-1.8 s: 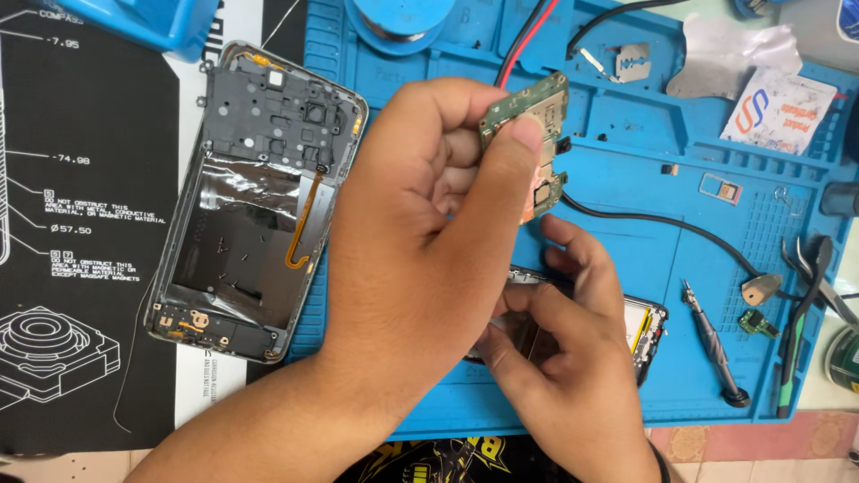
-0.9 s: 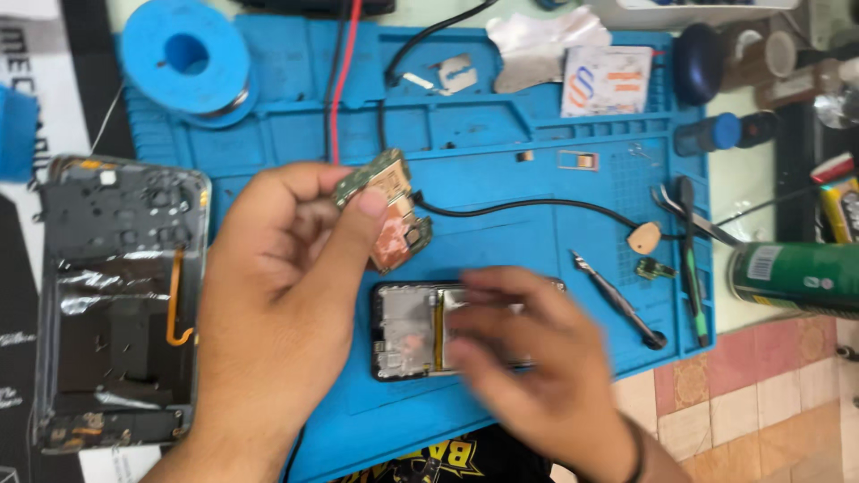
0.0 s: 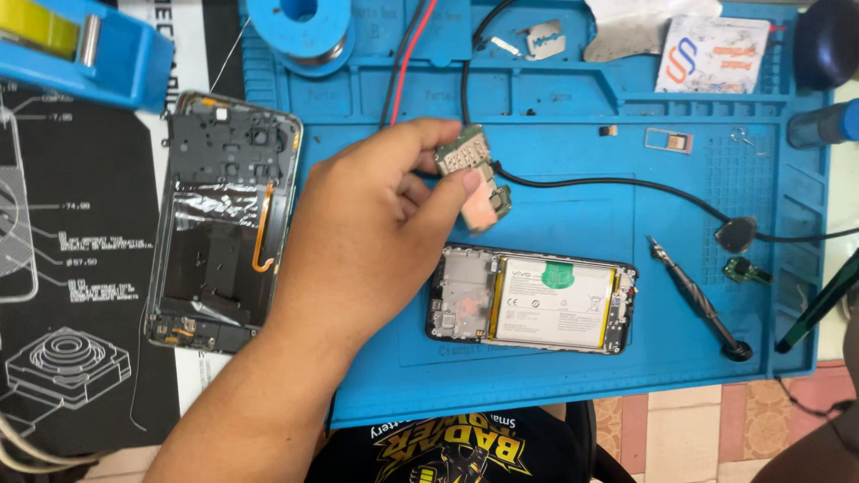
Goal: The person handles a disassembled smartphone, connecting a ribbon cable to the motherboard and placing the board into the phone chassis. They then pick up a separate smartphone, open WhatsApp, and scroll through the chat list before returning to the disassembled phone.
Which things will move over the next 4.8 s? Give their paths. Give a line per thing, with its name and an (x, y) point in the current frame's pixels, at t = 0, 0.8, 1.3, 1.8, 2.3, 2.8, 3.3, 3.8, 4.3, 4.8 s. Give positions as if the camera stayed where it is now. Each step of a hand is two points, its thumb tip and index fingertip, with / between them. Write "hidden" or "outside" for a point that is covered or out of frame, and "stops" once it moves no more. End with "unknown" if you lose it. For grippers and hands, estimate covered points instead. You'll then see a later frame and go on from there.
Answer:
curved metal tweezers: (746, 234) (681, 277) (802, 241) (479, 311) (476, 307) (486, 308) (491, 300) (489, 302) (557, 291) (576, 289)
black and green toothbrush: (821, 302) (703, 280) (753, 240) (753, 265) stops
small black square gasket: hidden hidden hidden hidden hidden (438, 296) (438, 296) (439, 294) (465, 284) (498, 270)
left hand: (473, 182)/(453, 134) (448, 182)/(426, 108) (423, 149)/(404, 103) (11, 24)/(295, 64) outside/(311, 68) (81, 3)/(316, 81) (120, 32)/(328, 83) (139, 27)/(334, 82) (491, 208)/(479, 152) (485, 273)/(513, 196)
right hand: (822, 266)/(817, 259) (666, 280)/(682, 246) (751, 251)/(775, 220) (496, 323)/(504, 298) (490, 319)/(497, 299) (501, 317)/(511, 302) (511, 313)/(525, 297) (506, 314)/(516, 304) (552, 302)/(564, 287) (564, 291)/(584, 278)

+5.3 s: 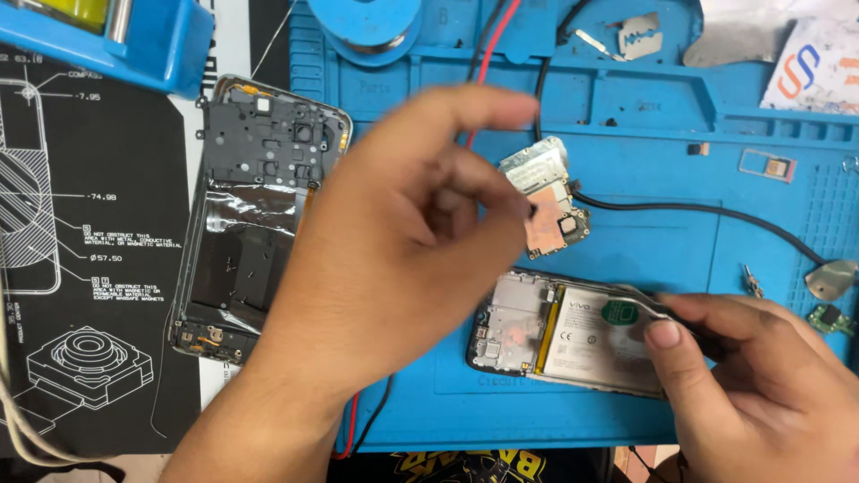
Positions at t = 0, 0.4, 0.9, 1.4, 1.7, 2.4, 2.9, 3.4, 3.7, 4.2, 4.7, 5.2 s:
curved metal tweezers: (668, 314) (686, 326) (655, 332) (651, 330) (643, 322) (661, 321) (631, 378) (631, 378) (631, 379) (636, 379) (678, 346) (674, 355)
small black square gasket: (532, 211) (506, 161) (567, 262) (583, 286) (586, 292) (572, 319) (563, 338) (565, 344) (572, 346) (590, 348) (635, 318) (629, 333)
left hand: (519, 224)/(522, 117) (484, 161)/(406, 27) (556, 278)/(531, 139) (579, 300)/(573, 167) (583, 308)/(582, 178) (500, 232)/(496, 169) (499, 224)/(495, 166) (516, 249)/(524, 188) (537, 364)/(587, 328) (570, 389)/(637, 324) (136, 114)/(442, 122) (92, 158)/(448, 150)
right hand: (655, 320)/(682, 299) (676, 329)/(697, 317) (639, 337)/(668, 321) (633, 331)/(666, 318) (636, 334)/(661, 319) (643, 315)/(722, 326) (624, 367)/(670, 398) (627, 375)/(668, 398) (632, 381)/(656, 400) (638, 362)/(669, 389) (685, 354)/(720, 352) (687, 355)/(697, 361)

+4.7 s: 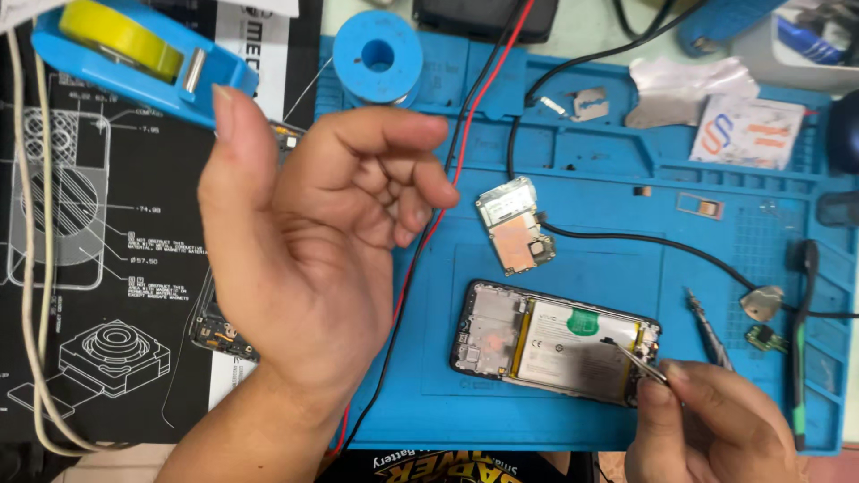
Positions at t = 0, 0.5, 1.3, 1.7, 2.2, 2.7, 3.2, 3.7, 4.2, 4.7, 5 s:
curved metal tweezers: (648, 369) (641, 369) outside outside outside (548, 349) (505, 342) (511, 345) (465, 363) (498, 338) (489, 334)
small black square gasket: (608, 341) (608, 363) outside outside outside (509, 331) (476, 326) (474, 325) hidden hidden hidden
left hand: (218, 139)/(436, 157) (178, 169)/(440, 177) (318, 225)/(365, 199) (335, 196)/(375, 189) (350, 167)/(396, 166) (398, 99)/(488, 158) (427, 123)/(503, 176) (483, 152)/(504, 204) (501, 159)/(502, 212) stops
right hand: (655, 377)/(685, 373) (661, 382)/(671, 389) (846, 427)/(801, 400) outside/(823, 457) outside/(809, 482) (560, 358)/(572, 353) (528, 351)/(545, 349) (527, 358)/(543, 332) (505, 376)/(491, 325) (545, 352)/(546, 321) (534, 344)/(547, 337)

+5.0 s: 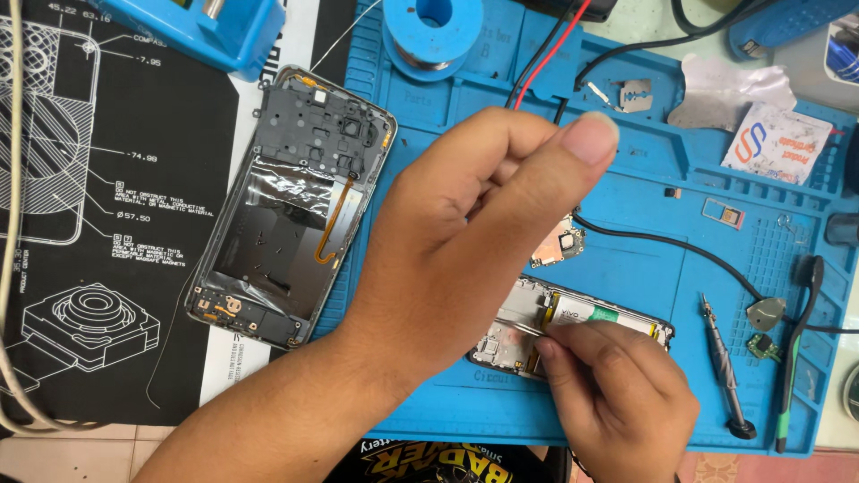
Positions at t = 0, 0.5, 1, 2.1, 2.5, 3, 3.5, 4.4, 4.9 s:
phone motherboard with copper shield: (558, 243) (558, 243) (558, 243) (558, 243) (545, 232) (551, 231) (523, 238) (567, 269) (579, 259)
curved metal tweezers: (530, 330) (526, 325) (526, 327) (711, 327) stops
tiny camera module: (672, 192) (672, 192) (672, 192) (672, 192) (667, 204) (661, 219) (621, 319) (645, 298) hidden
left hand: (591, 142)/(571, 200) (592, 153)/(572, 205) (596, 146)/(575, 203) (592, 258)/(565, 176) (534, 277)/(562, 162) (547, 277)/(561, 143) (475, 210)/(555, 150) (539, 275)/(580, 229) (563, 277)/(581, 218)
right hand: (544, 338)/(561, 332) (540, 335)/(556, 329) (541, 334)/(555, 328) (689, 236)/(704, 210) (644, 201)/(663, 197) (666, 226)/(676, 206) (650, 320)/(642, 286) (584, 318)/(735, 308) (564, 341)/(614, 317)

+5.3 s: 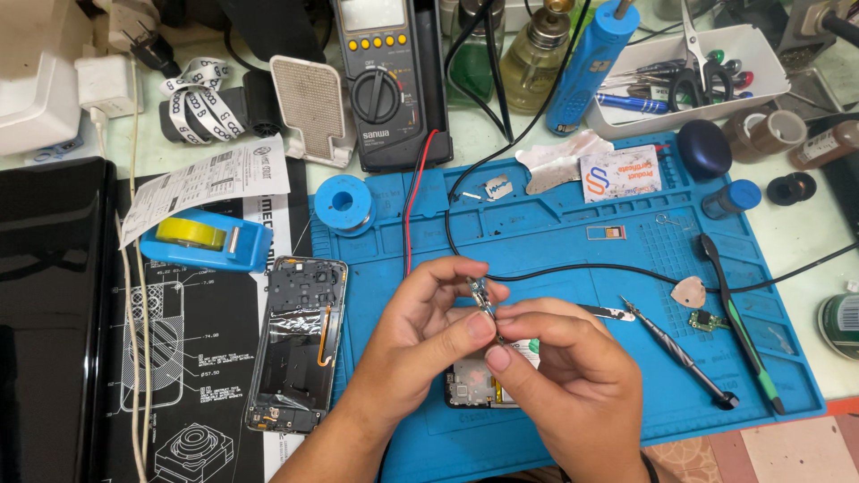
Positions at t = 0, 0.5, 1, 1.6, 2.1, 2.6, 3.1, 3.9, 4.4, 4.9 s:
phone motherboard with copper shield: (483, 303) (484, 306) (481, 310) (481, 310) (491, 319) (492, 327) (495, 330) (496, 325) (494, 326) (506, 326)
left hand: (479, 324)/(484, 271) (478, 329)/(481, 277) (481, 337)/(480, 279) (482, 335)/(482, 280) (487, 339)/(488, 290) (490, 347)/(490, 294) (492, 348)/(491, 295) (493, 348)/(493, 294) (495, 356)/(482, 292) (522, 384)/(490, 309)
right hand: (496, 359)/(508, 327) (489, 360)/(508, 331) (487, 363)/(507, 338) (488, 361)/(509, 339) (507, 364)/(521, 341) (499, 373)/(522, 344) (502, 375)/(528, 346) (507, 368)/(528, 349) (511, 373)/(555, 330) (556, 355)/(546, 319)

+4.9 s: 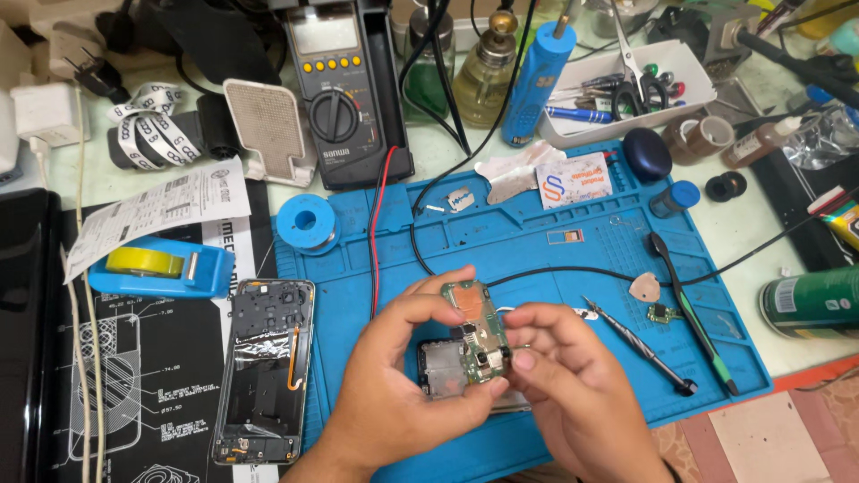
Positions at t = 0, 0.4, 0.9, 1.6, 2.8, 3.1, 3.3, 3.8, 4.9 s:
phone motherboard with copper shield: (476, 333) (483, 347) (487, 359) (496, 386) (485, 346) (486, 341) (490, 343) (494, 348) (447, 375)
left hand: (495, 389)/(459, 317) (494, 407)/(459, 301) (499, 421)/(477, 299) (502, 450)/(494, 322) (494, 415)/(468, 290) (490, 405)/(474, 285) (494, 407)/(479, 287) (494, 411)/(491, 293) (401, 315)/(398, 242)
right hand: (527, 358)/(515, 323) (514, 380)/(504, 385) (524, 397)/(475, 376) (499, 442)/(453, 392) (547, 316)/(530, 294) (513, 308)/(501, 285) (515, 318)/(497, 287) (495, 351)/(494, 306) (461, 348)/(456, 347)

